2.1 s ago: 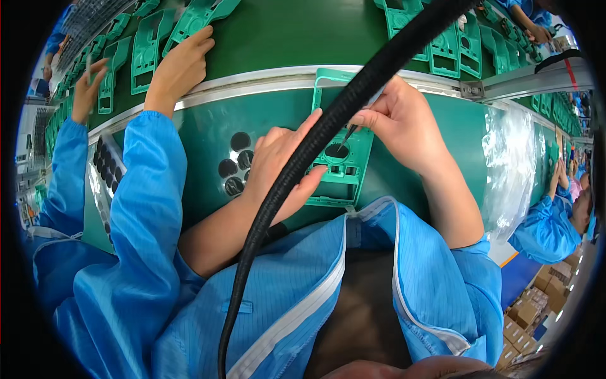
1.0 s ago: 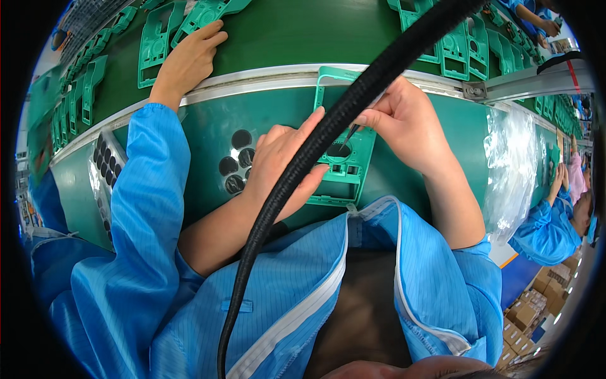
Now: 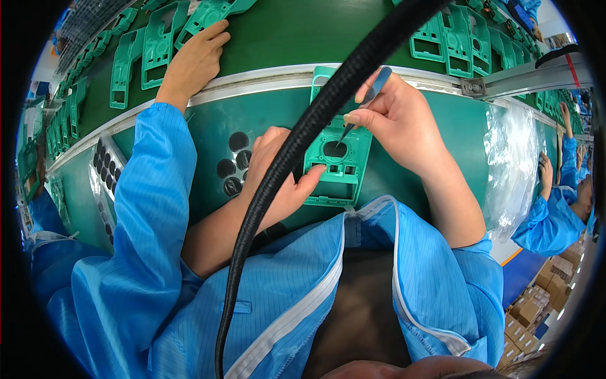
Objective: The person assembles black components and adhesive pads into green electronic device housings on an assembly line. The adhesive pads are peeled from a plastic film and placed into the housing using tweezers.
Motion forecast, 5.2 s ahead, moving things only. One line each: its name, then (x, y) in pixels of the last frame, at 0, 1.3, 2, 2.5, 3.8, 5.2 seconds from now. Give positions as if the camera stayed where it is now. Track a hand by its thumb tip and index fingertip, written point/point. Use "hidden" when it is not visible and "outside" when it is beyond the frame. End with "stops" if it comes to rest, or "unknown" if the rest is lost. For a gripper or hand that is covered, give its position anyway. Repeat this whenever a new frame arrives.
metal tweezers: (365, 104) (368, 105) (365, 112) (360, 112) stops
green plastic housing: (338, 142) (340, 143) (335, 144) (330, 148) (330, 154) (333, 150)
round black adhesive pad: (334, 149) (337, 153) (337, 158) (327, 165) (326, 165) (331, 162)
left hand: (310, 170)/(312, 112) (317, 176)/(315, 159) (312, 174)/(312, 159) (305, 177)/(312, 149) (307, 181)/(315, 150) (310, 186)/(322, 171)
right hand: (354, 114)/(362, 99) (358, 117)/(365, 102) (352, 123)/(360, 108) (346, 123)/(355, 105) stops

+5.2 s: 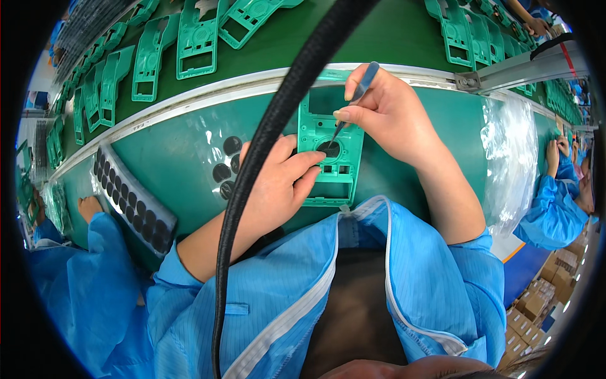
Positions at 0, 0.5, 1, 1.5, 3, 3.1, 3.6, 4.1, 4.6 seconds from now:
metal tweezers: (354, 100) (347, 102) (340, 110) (335, 111) (374, 144) (377, 145) (373, 149) (378, 142) (376, 122)
green plastic housing: (330, 139) (322, 137) (317, 138) (312, 141) (320, 140) (321, 140) (322, 140) (327, 142) (331, 141)
round black adhesive pad: (329, 149) (325, 149) (321, 152) (314, 152) (317, 149) (318, 149) (318, 149) (323, 150) (327, 149)
left hand: (309, 175)/(320, 159) (303, 171)/(322, 157) (295, 175)/(319, 159) (294, 174)/(313, 159) (294, 173)/(314, 151) (293, 173)/(314, 151) (293, 173)/(314, 150) stops
right hand: (343, 112)/(352, 98) (336, 115)/(344, 98) (331, 126)/(338, 107) (325, 125)/(333, 106) (351, 148)/(365, 135) (352, 150)/(366, 137) (349, 154)/(363, 142) (356, 147)/(371, 138) (363, 126)/(377, 114)

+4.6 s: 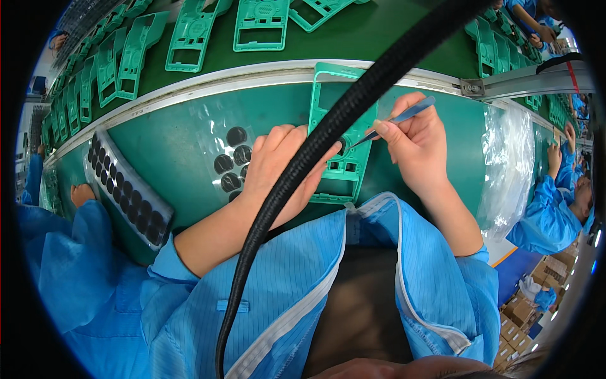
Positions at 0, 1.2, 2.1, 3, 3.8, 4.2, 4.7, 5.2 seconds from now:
metal tweezers: (391, 122) (404, 131) hidden hidden hidden hidden (378, 120) (351, 118)
green plastic housing: (344, 136) (338, 136) (330, 130) (465, 31) stops
clear film with black pads: (232, 160) (232, 160) (232, 160) (232, 160) (232, 160) (259, 173) (264, 175) (257, 176)
green plastic housing: (262, 13) (262, 13) (262, 13) (262, 13) outside (391, 7) (396, 13) (396, 13)
green plastic housing: (320, 8) (320, 8) (320, 8) outside (433, 22) stops
left hand: (310, 168)/(332, 146) (315, 167)/(347, 146) (315, 161)/(340, 147) (326, 163)/(333, 138) (278, 138)/(278, 104) (239, 128)/(217, 103) (250, 129)/(211, 88) (258, 94)/(267, 97)
right hand: (378, 125)/(393, 114) (384, 131)/(400, 125) (416, 126)/(410, 123) (400, 17)/(410, 4) (315, 34)/(314, 11) (377, 43)/(385, 20) (406, 62)/(371, 92) (363, 69)/(356, 90)

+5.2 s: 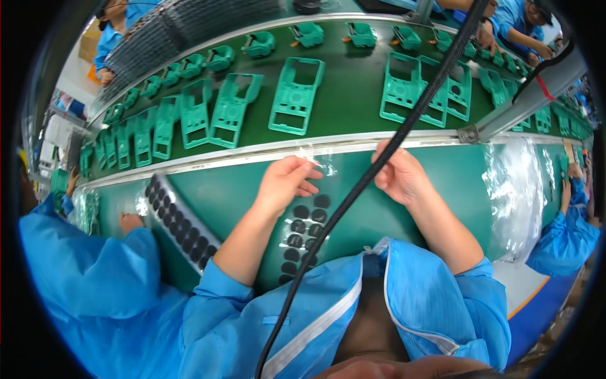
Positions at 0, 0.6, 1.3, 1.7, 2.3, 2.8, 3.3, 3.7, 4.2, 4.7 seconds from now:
metal tweezers: (380, 179) (356, 179) (349, 180) (349, 176) (340, 186) (335, 204) (339, 168) (337, 166) stops
clear film with black pads: (306, 226) (307, 229) (300, 229) (294, 231) (287, 230) (261, 240) stops
round black adhesive pad: (322, 201) (326, 207) (322, 206) (317, 209) (310, 207) (303, 213) (305, 189) (304, 190) stops
green plastic housing: (296, 96) (296, 96) (296, 96) (296, 96) (296, 96) (296, 96) (296, 96) (296, 96) (346, 89) (301, 73)
green plastic housing: (233, 109) (233, 109) (233, 109) (233, 109) (233, 109) (233, 109) (241, 99) (323, 84) (309, 83) (297, 90)
left hand: (308, 162)/(314, 164) (318, 190)/(328, 178) (312, 189)/(323, 178) (308, 191)/(320, 179) (302, 189)/(314, 176) (267, 194)/(263, 161) (251, 120)/(247, 101) (319, 106)/(318, 87) (322, 100)/(308, 77) (285, 96)/(286, 70)
right hand: (386, 140)/(382, 157) (349, 180)/(352, 176) (343, 181)/(346, 176) (343, 176)/(349, 171) (330, 188)/(336, 184) (339, 203)/(343, 200) (333, 165)/(341, 163) (328, 163)/(336, 162) stops

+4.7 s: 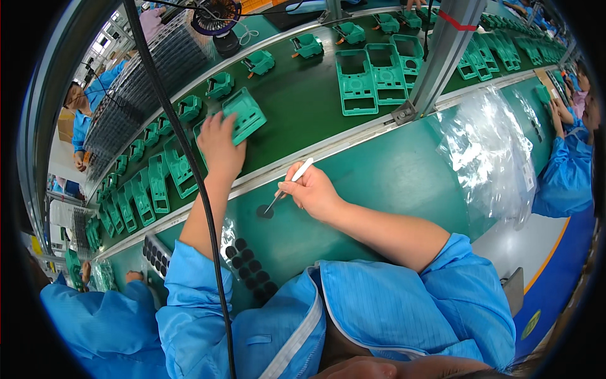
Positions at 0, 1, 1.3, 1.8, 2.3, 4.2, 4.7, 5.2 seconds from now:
metal tweezers: (289, 185) (307, 151) (307, 169) (315, 172) (314, 181) stops
round black adhesive pad: (265, 211) (278, 174) (294, 207) (297, 208) (297, 212) stops
green plastic housing: (239, 116) (290, 217) (294, 203) stops
green plastic housing: (237, 131) (210, 158) stops
left hand: (237, 138)/(229, 116) (306, 290)/(319, 280) (308, 239)/(276, 204) (295, 242)/(289, 217) (294, 244)/(290, 224) stops
right hand: (280, 186)/(286, 183) (304, 146)/(311, 144) (299, 173)/(306, 166) (307, 179)/(312, 167) (308, 189)/(312, 178) stops

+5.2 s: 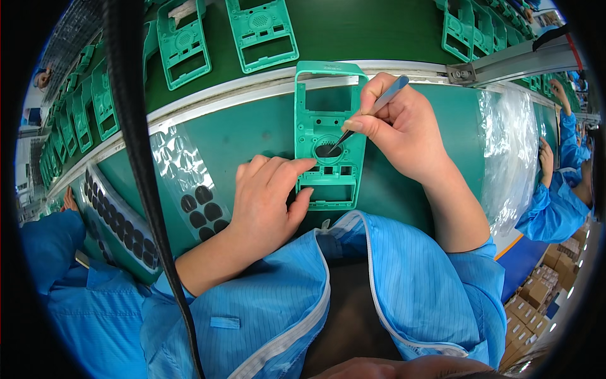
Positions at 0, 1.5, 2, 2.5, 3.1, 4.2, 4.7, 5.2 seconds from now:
metal tweezers: (368, 114) (367, 111) (368, 111) (369, 111) (401, 99) (386, 103) (386, 99) (355, 148)
round black adhesive pad: (328, 151) (331, 146) (332, 146) (332, 146) (332, 144) (335, 146) (337, 145) (305, 116)
green plastic housing: (329, 137) (331, 135) (331, 134) (331, 134) (333, 134) (336, 137) (338, 136) (302, 108)
left hand: (303, 192)/(309, 165) (300, 185)/(330, 156) (300, 185)/(332, 155) (301, 184)/(333, 155) (301, 185)/(333, 155) (302, 188)/(339, 156) (302, 187)/(338, 156) (291, 182)/(279, 126)
right hand: (350, 119)/(365, 110) (352, 121)/(363, 111) (349, 119)/(363, 111) (351, 120)/(364, 112) (384, 101)/(397, 93) (369, 110)/(380, 101) (374, 98)/(383, 90) (332, 159)/(341, 156)

